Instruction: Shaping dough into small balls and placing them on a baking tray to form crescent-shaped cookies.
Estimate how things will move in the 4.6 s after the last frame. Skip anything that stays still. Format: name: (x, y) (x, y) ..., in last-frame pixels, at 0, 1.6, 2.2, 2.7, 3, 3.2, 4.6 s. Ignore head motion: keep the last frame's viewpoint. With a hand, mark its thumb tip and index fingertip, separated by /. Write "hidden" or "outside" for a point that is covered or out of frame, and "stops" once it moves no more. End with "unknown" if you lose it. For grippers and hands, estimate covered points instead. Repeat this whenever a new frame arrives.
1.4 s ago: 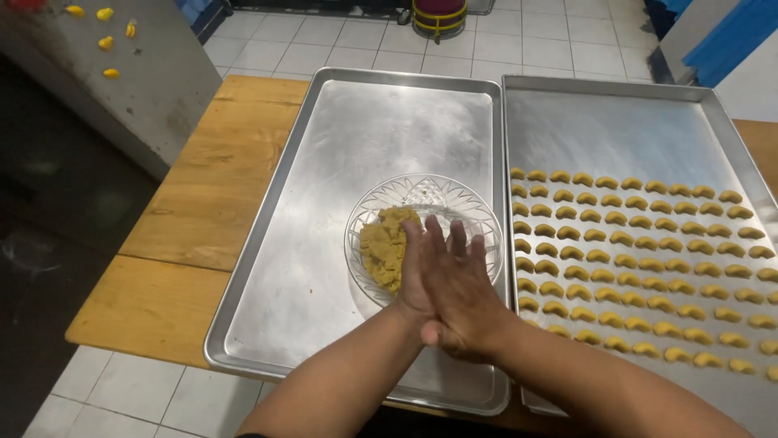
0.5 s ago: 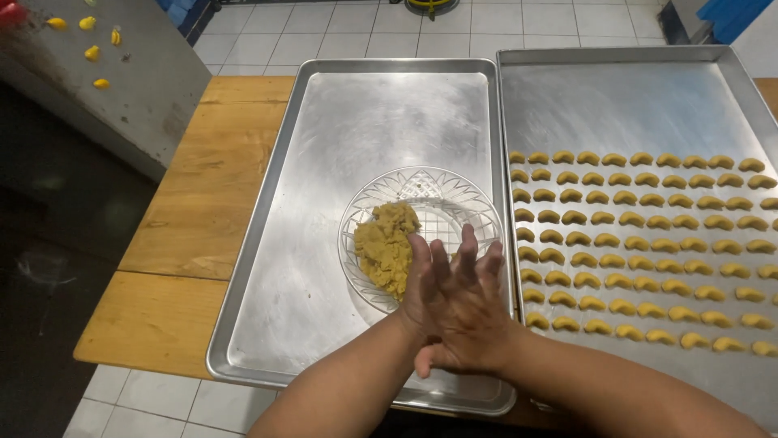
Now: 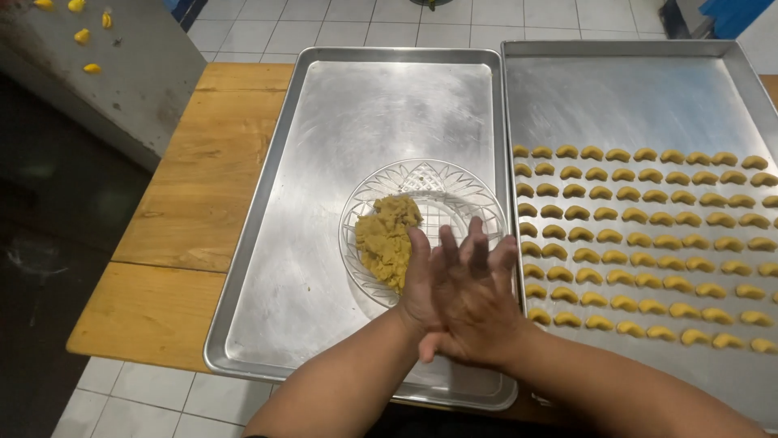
left hand: (400, 234)/(459, 216) (404, 231)/(475, 215) (409, 231)/(498, 214) (406, 231)/(491, 205) (419, 239)/(482, 216) (409, 230)/(491, 203) (401, 233)/(479, 222)
right hand: (413, 369)/(429, 247) (437, 319)/(450, 237) (446, 311)/(483, 208) (445, 295)/(491, 205) (428, 356)/(454, 239) (444, 281)/(485, 204) (475, 266)/(474, 236)

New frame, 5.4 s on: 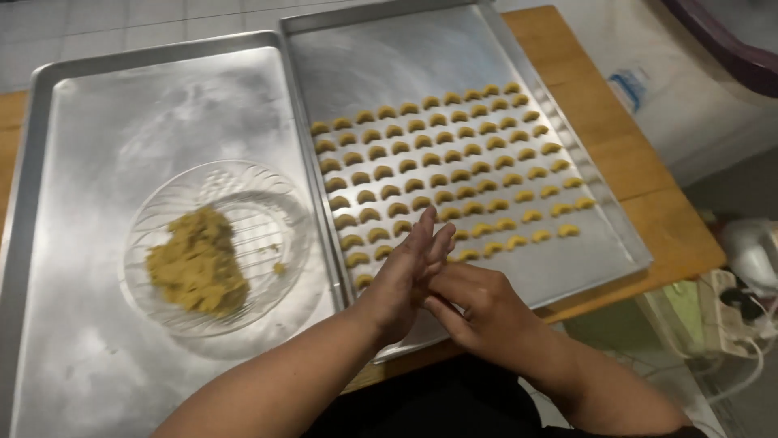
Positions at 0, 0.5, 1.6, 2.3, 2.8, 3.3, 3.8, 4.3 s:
small yellow dough piece: (441, 276) (544, 267) (591, 221) (575, 232) (559, 243) stops
left hand: (415, 223)/(432, 207) (530, 220)/(532, 215) (564, 236)/(555, 229) (521, 219)/(517, 206) (228, 211)/(237, 194) (165, 215)/(170, 198) (167, 213)/(175, 200) (183, 214)/(181, 197)
right hand: (424, 299)/(420, 296) (546, 271)/(542, 260) (595, 228)/(592, 218) (537, 219)/(542, 196) (356, 263)/(338, 240) (247, 225)/(225, 208) (241, 221)/(246, 220) (270, 255)/(255, 243)

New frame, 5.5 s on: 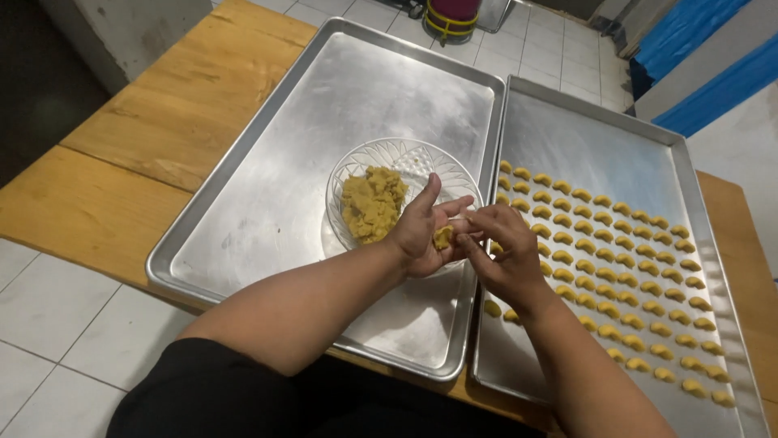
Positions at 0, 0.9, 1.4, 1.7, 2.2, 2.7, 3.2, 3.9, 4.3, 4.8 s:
small yellow dough piece: (444, 237) (430, 224) (422, 216) (459, 247) hidden hidden hidden hidden hidden hidden
left hand: (428, 174)/(469, 201) (457, 187)/(471, 212) (404, 158)/(447, 172) (419, 180)/(482, 195) (436, 189)/(498, 201) (442, 200)/(524, 191) (475, 182)/(561, 178) (463, 164)/(554, 186) (469, 179)/(536, 196) (465, 185)/(542, 198)
right hand: (459, 237)/(456, 217) (458, 228)/(456, 225) (453, 230)/(462, 220) (477, 241)/(480, 181) (450, 259)/(505, 188) (454, 259)/(508, 179) (467, 193)/(546, 139) (473, 258)/(519, 194) (456, 282)/(502, 201) (466, 267)/(527, 197)

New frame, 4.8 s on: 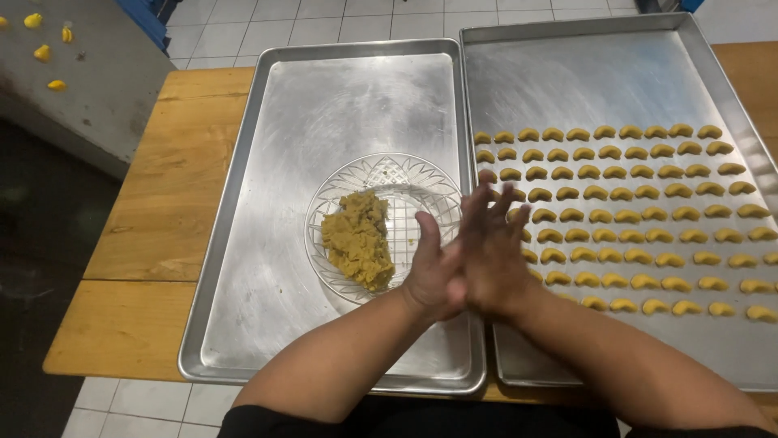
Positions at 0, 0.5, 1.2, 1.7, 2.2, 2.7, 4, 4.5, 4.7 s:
small yellow dough piece: hidden hidden hidden hidden (464, 260) (473, 263) (505, 320) stops
left hand: (404, 214)/(490, 195) (414, 220)/(491, 191) (416, 222)/(486, 185) (416, 208)/(503, 179) (405, 196)/(501, 197) (415, 217)/(469, 197) (438, 218)/(437, 185) (378, 202)/(382, 182) (344, 195)/(345, 179)
right hand: (441, 285)/(478, 194) (446, 283)/(485, 190) (459, 278)/(496, 177) (453, 265)/(492, 179) (485, 239)/(501, 159) (470, 275)/(469, 259) (508, 327)/(510, 313) (498, 305)/(500, 285) (444, 268)/(443, 246)

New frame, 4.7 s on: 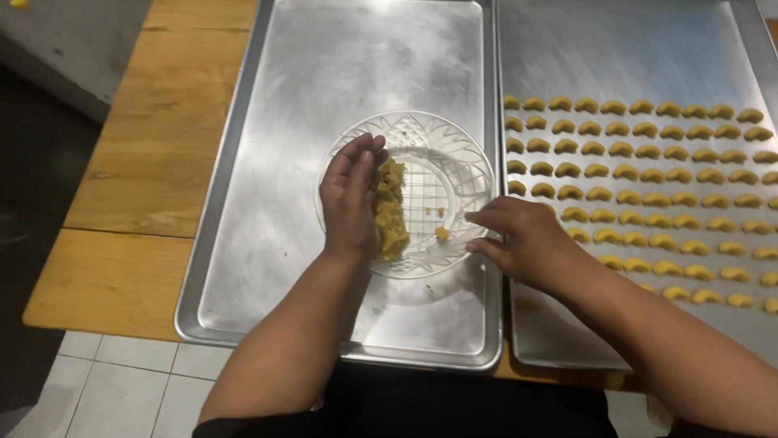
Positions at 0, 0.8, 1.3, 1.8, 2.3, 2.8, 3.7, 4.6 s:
small yellow dough piece: hidden hidden hidden (425, 211) (417, 209) (409, 208) (361, 194) (387, 205)
left hand: (371, 156)/(371, 136) (361, 144)/(367, 135) (367, 149)/(371, 138) (392, 159)/(394, 145) (381, 157)/(388, 147) (391, 162)/(425, 158) (355, 153)/(352, 130) (345, 154)/(399, 138)
right hand: (469, 244)/(469, 220) (407, 181)/(397, 170) (405, 187)/(406, 184) (436, 220)/(423, 212) (416, 247)/(416, 244) (404, 215)/(410, 202) (409, 176)/(405, 161) (399, 197)/(390, 178)

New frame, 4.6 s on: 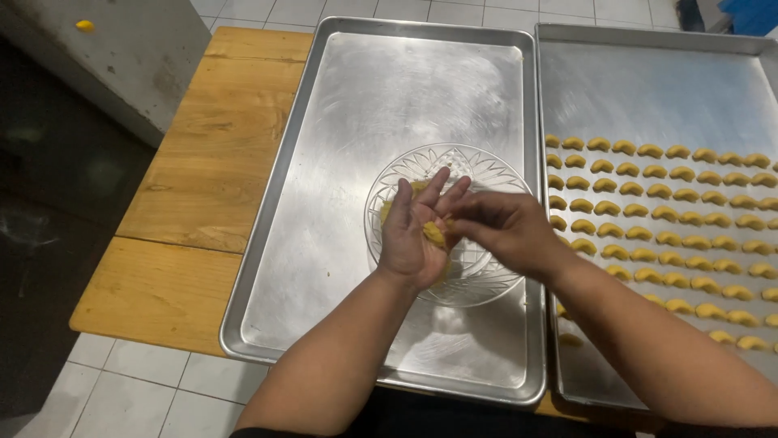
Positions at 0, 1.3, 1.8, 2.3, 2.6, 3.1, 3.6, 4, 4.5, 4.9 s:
small yellow dough piece: (433, 232) hidden hidden hidden hidden (481, 281) hidden hidden hidden hidden
left hand: (397, 182)/(445, 169) (405, 207)/(515, 199) (408, 209)/(516, 199) (416, 210)/(514, 195) (433, 207)/(510, 202) (415, 205)/(520, 200) (422, 218)/(502, 207) (418, 211)/(516, 196) (421, 212)/(523, 196) (420, 214)/(505, 201)
right hand: (449, 225)/(442, 207) (447, 282)/(481, 180) (458, 286)/(494, 182) (464, 291)/(504, 183) (431, 342)/(460, 225) (491, 270)/(496, 182) (469, 277)/(506, 180) (461, 284)/(498, 199) (463, 283)/(500, 194) (451, 314)/(486, 216)

